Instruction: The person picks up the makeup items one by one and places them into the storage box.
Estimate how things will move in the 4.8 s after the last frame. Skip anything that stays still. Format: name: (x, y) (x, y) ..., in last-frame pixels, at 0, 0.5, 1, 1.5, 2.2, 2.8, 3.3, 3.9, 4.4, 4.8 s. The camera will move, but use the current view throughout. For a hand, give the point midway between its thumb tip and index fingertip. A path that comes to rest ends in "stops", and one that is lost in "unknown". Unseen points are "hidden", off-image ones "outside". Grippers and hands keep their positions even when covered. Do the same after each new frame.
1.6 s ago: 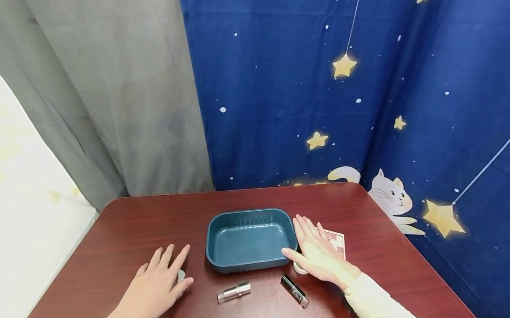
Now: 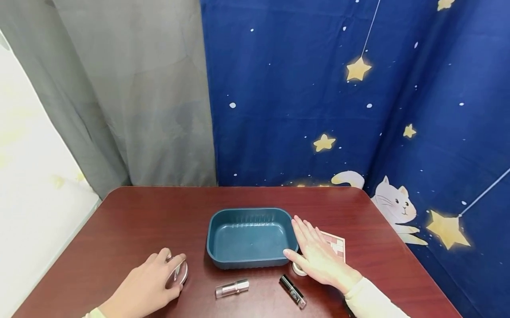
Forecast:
round silver mirrored compact: (176, 273) (187, 251) (198, 231) (213, 219) (228, 216) (233, 217) (235, 220) (234, 229) (234, 234) (235, 236)
left hand: (175, 273) (188, 251) (200, 230) (215, 219) (229, 217) (233, 218) (235, 221) (232, 234) (232, 237) (232, 240)

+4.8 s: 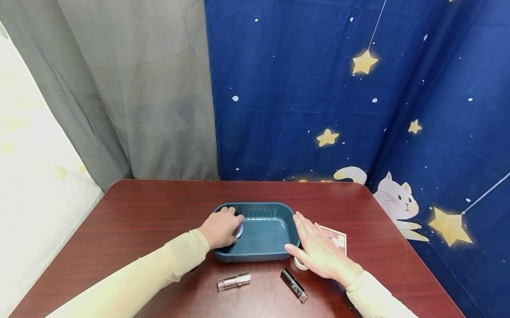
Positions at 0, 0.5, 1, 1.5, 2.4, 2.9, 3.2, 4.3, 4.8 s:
left hand: (233, 234) (233, 237) (235, 236) (238, 225) (239, 221) (238, 224) (239, 227) (241, 266) (238, 281)

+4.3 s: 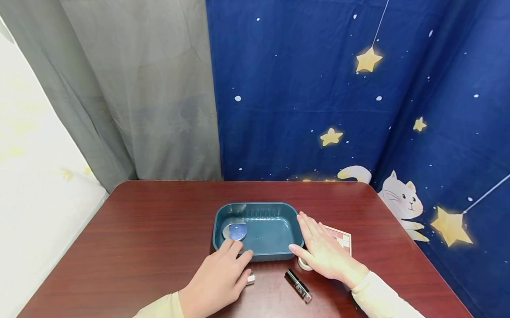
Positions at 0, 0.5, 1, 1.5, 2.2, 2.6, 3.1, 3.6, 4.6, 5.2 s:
silver lipstick tube: (249, 280) (249, 280) (247, 282) (246, 283) (244, 284) (242, 282) (240, 258) (240, 241) (241, 242) (241, 247)
left hand: (245, 266) (242, 281) (237, 282) (235, 286) (236, 286) (238, 286) (234, 260) (234, 243) (237, 242) (235, 247)

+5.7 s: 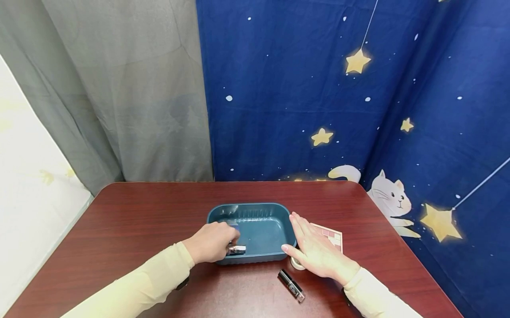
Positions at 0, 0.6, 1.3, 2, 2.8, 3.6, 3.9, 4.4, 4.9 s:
left hand: (226, 250) (223, 251) (222, 251) (231, 246) (232, 224) (218, 224) unknown

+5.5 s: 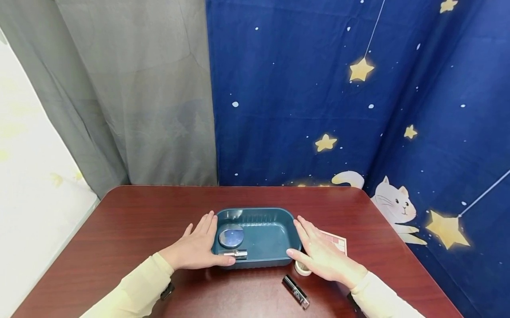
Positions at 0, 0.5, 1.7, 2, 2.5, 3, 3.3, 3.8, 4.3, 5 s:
eyeshadow palette: (335, 245) (335, 245) (335, 245) (335, 245) (335, 245) (332, 250) (333, 250) (337, 243) (330, 229) (319, 221)
right hand: (288, 236) (294, 231) (318, 236) (317, 241) (316, 246) (317, 248) (316, 248) (320, 241) (311, 227) (296, 217)

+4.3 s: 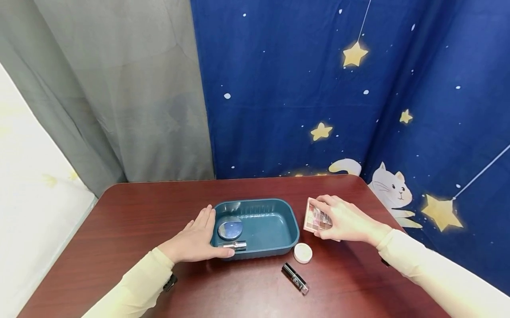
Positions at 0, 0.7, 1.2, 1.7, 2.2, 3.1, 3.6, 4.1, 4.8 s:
eyeshadow palette: (322, 219) (306, 210) (287, 210) (276, 215) (272, 223) (270, 229) stops
right hand: (308, 217) (293, 208) (273, 210) (260, 216) (256, 226) (254, 233) stops

